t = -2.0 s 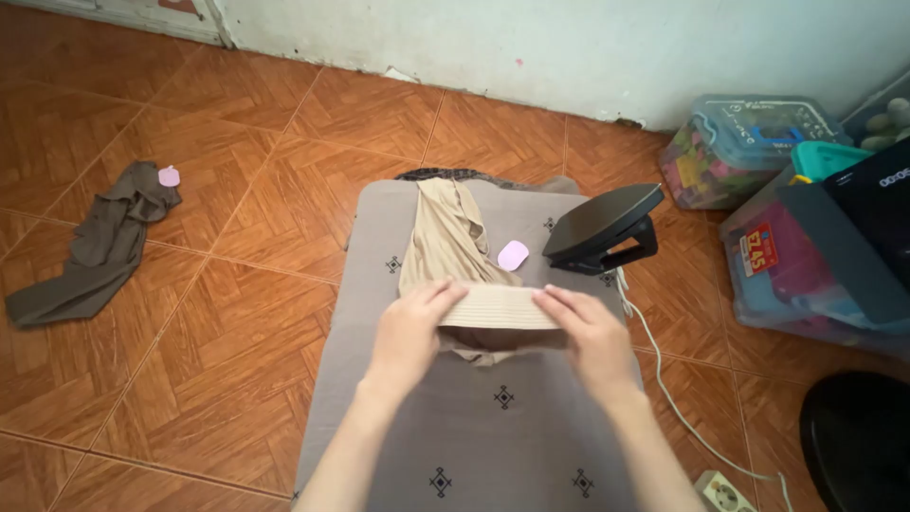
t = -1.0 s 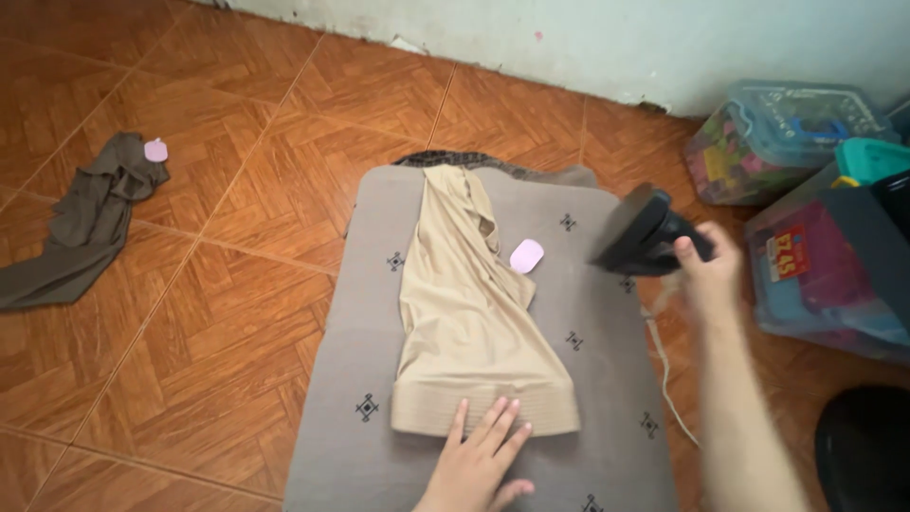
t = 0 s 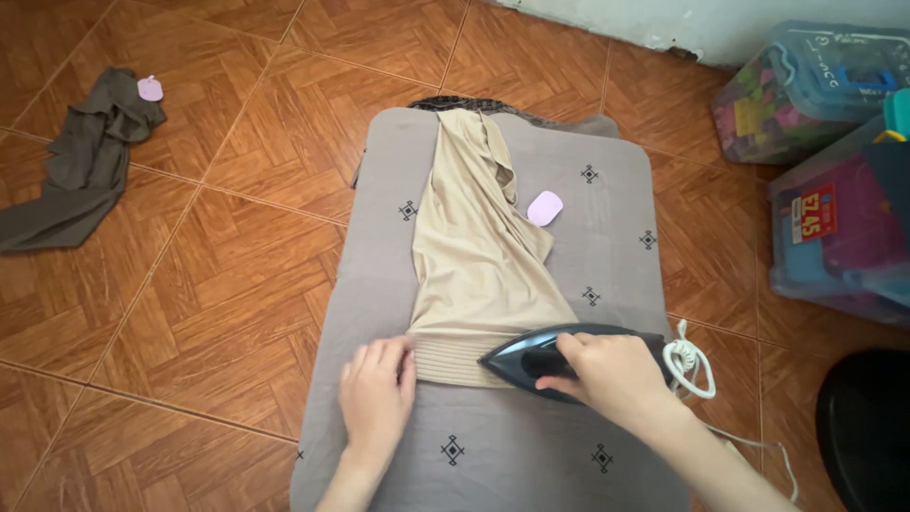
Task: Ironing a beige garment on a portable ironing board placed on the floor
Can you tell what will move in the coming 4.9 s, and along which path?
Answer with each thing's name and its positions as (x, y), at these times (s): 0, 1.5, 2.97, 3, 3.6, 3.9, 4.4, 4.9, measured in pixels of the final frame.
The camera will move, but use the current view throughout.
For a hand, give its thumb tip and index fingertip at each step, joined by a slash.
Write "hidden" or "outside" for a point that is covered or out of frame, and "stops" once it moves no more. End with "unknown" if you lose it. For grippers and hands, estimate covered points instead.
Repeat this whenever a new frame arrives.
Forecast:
black electric iron: (572, 361) (502, 360) (488, 362) stops
left hand: (412, 356)/(408, 344) (404, 380)/(410, 336) (391, 385)/(398, 329) (388, 383)/(396, 328) (371, 353)/(370, 328) (372, 364)/(374, 333) (392, 394)/(369, 337) (393, 393)/(372, 336)
right hand: (541, 384)/(572, 354) (470, 378)/(503, 344) (458, 378)/(489, 346) (459, 383)/(489, 351) (461, 382)/(487, 343) (456, 374)/(486, 343) (458, 383)/(492, 354) (462, 383)/(490, 352)

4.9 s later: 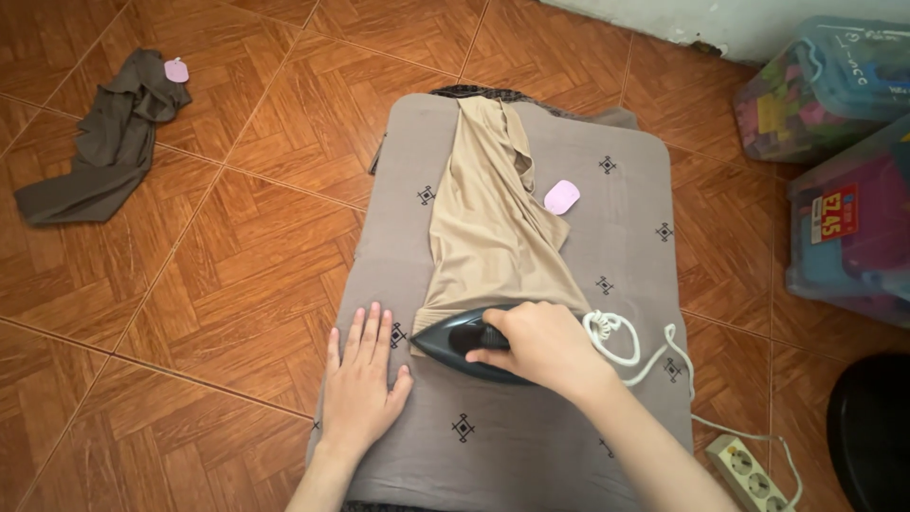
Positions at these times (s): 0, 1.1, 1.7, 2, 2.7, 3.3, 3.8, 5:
black electric iron: (498, 343) (524, 349) (596, 357) (600, 360) (535, 344) (496, 342) (508, 353) (526, 349)
left hand: (402, 369)/(383, 313) (404, 372)/(397, 313) (428, 366)/(419, 320) (427, 365)/(417, 321) (417, 390)/(378, 315) (416, 392)/(375, 314) (415, 398)/(376, 317) (415, 370)/(414, 366)
right hand: (470, 360)/(499, 332) (500, 362)/(530, 340) (577, 367)/(593, 338) (588, 386)/(608, 360) (512, 358)/(538, 331) (466, 355)/(500, 325) (483, 367)/(514, 344) (509, 366)/(537, 337)

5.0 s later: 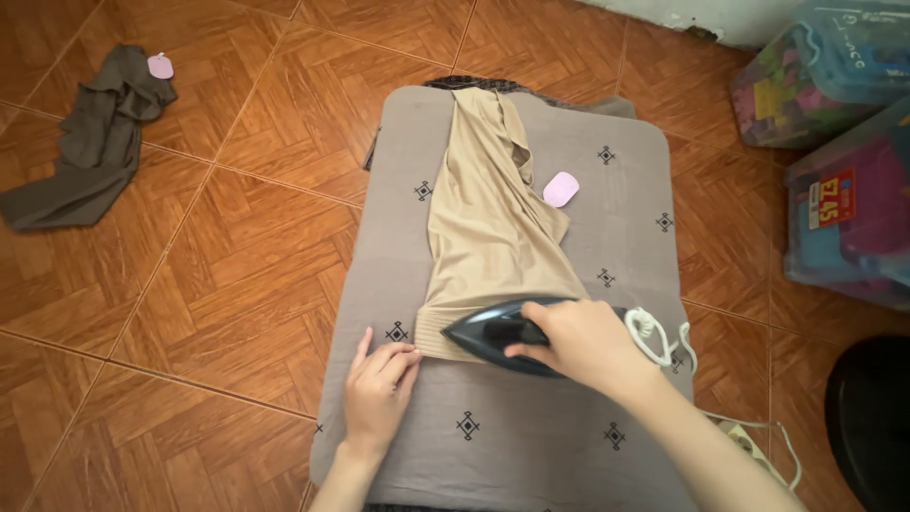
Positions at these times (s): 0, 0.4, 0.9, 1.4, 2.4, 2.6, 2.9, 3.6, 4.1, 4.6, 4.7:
black electric iron: (528, 336) (498, 334) (491, 336) (611, 354) (569, 349) (622, 357) (584, 348) (490, 345) (657, 356) (653, 137) (651, 138)
left hand: (416, 361)/(414, 357) (415, 357)/(399, 359) (400, 364)/(384, 344) (423, 370)/(423, 335) (430, 383)/(434, 347) (432, 377)/(435, 348) (423, 375)/(401, 320) (416, 382)/(370, 315) (419, 366)/(399, 321) (458, 370)/(467, 333) (457, 370)/(466, 332)
right hand: (510, 353)/(538, 324) (477, 352)/(503, 319) (467, 353)/(493, 322) (600, 372)/(613, 343) (551, 365)/(576, 340) (608, 369)/(624, 342) (569, 364)/(584, 337) (465, 364)/(493, 338) (633, 345)/(660, 325) (708, 122)/(698, 140) (717, 126)/(697, 139)

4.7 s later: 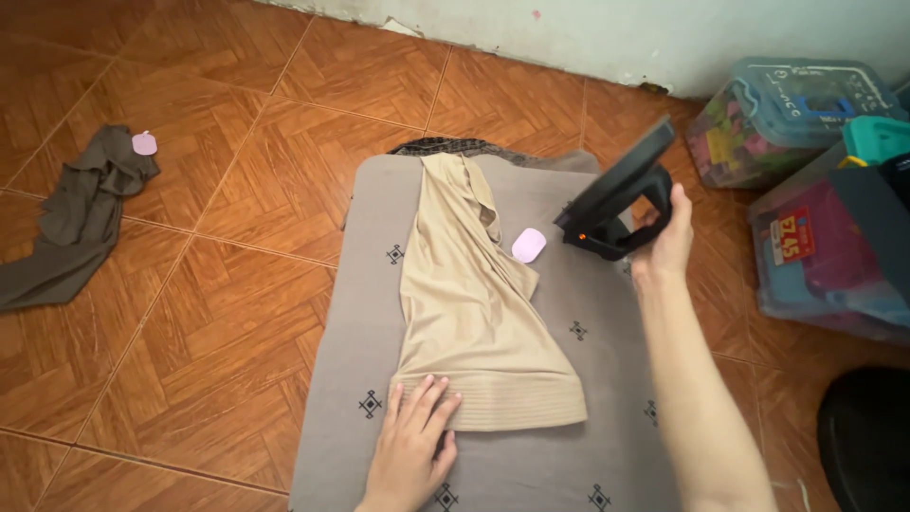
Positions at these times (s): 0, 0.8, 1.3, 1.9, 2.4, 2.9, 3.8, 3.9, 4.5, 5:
beige garment with pink tag: (466, 303) (472, 312) (435, 278) (425, 272) (457, 269) (566, 376) (473, 388) (482, 308) (483, 368) (472, 359)
black electric iron: (620, 196) (632, 231) (639, 238) stops
left hand: (448, 436)/(455, 396) (447, 439)/(459, 403) (356, 366)/(345, 372) (389, 294)/(417, 305) (362, 253)/(381, 264) (308, 302)/(290, 237) (284, 298)/(273, 267) (257, 221)/(243, 200) (285, 459)/(299, 439) (318, 462)/(327, 434)
right hand: (679, 184)/(663, 196) (710, 247)/(668, 242) (552, 319)/(561, 312) (464, 181)/(469, 177) (552, 198)/(544, 193) outside (676, 375)/(674, 374) (748, 338)/(742, 346) (695, 431)/(690, 417) (700, 361)/(699, 357)

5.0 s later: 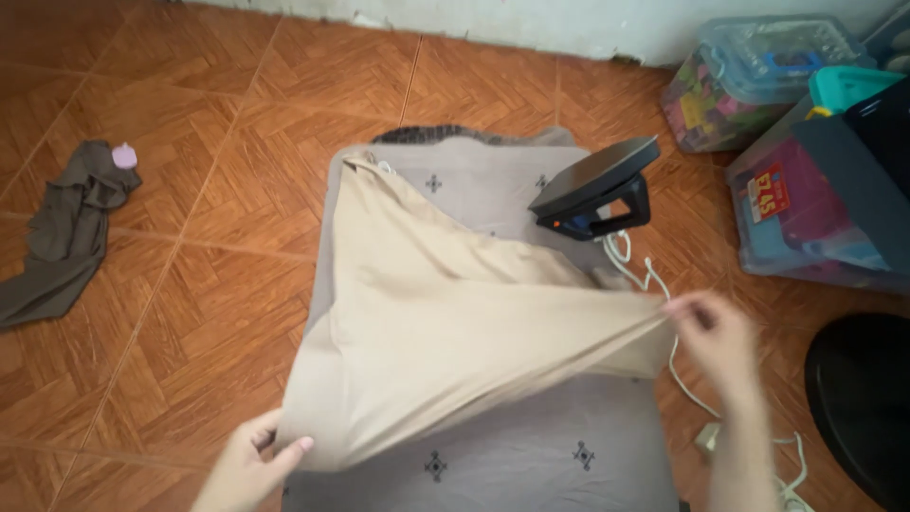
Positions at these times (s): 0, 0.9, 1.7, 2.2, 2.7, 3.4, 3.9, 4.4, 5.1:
beige garment with pink tag: (441, 324) (552, 328) (567, 332) (620, 338) (370, 79) (458, 312) (457, 312) (451, 300) (461, 291)
black electric iron: (597, 189) (597, 189) (597, 189) (597, 189) (597, 189) (597, 189) (597, 189) (597, 189) (673, 178)
left hand: (311, 444)/(319, 418) (387, 296)/(392, 269) (403, 306)/(383, 300) (335, 222)/(332, 225) (9, 223)/(4, 195) (363, 507)/(362, 470) (346, 455)/(331, 439) (375, 372)/(358, 359) (369, 318)/(364, 308)
right hand: (670, 309)/(669, 306) (704, 424)/(760, 389) (704, 380)/(724, 350) (770, 374)/(804, 347) (840, 129)/(888, 141) (671, 350)/(658, 332) (492, 417)/(486, 408) (648, 226)/(691, 205) (686, 201)/(723, 177)

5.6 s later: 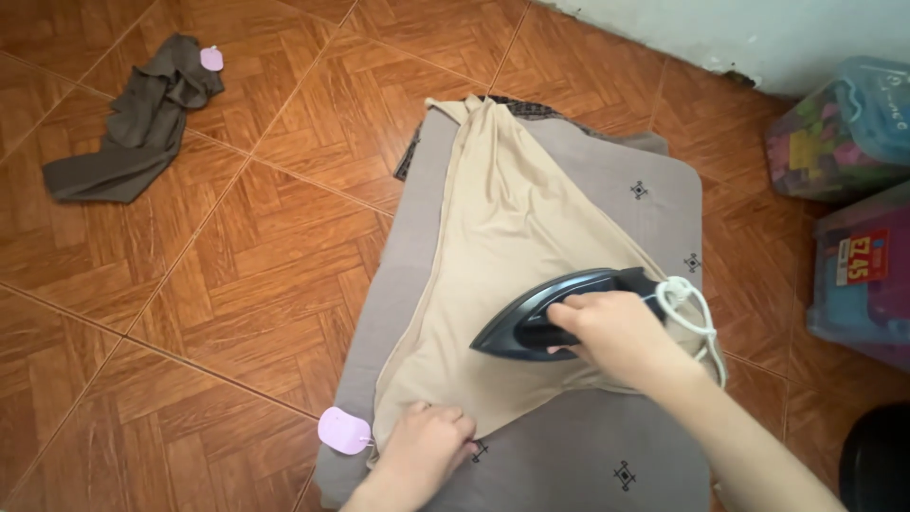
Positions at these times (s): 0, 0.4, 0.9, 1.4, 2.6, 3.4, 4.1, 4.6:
beige garment with pink tag: (512, 273) (526, 272) (526, 272) (526, 272) (534, 278) (530, 274) stops
black electric iron: (566, 316) (550, 341) (506, 361) (537, 354) (495, 373) (483, 350) (477, 366) (455, 385)
left hand: (470, 445)/(463, 438) (430, 451)/(428, 340) (395, 474)/(413, 341) (387, 478)/(413, 342) (383, 463)/(366, 414) (380, 471)/(361, 420) (377, 416)/(365, 408) (365, 462)/(349, 421)
right hand: (554, 348)/(569, 323) (544, 376)/(550, 347) (513, 394)/(503, 373) (550, 384)/(539, 368) (489, 406)/(496, 387) (466, 364)/(485, 337) (471, 396)/(485, 364) (458, 423)/(458, 396)

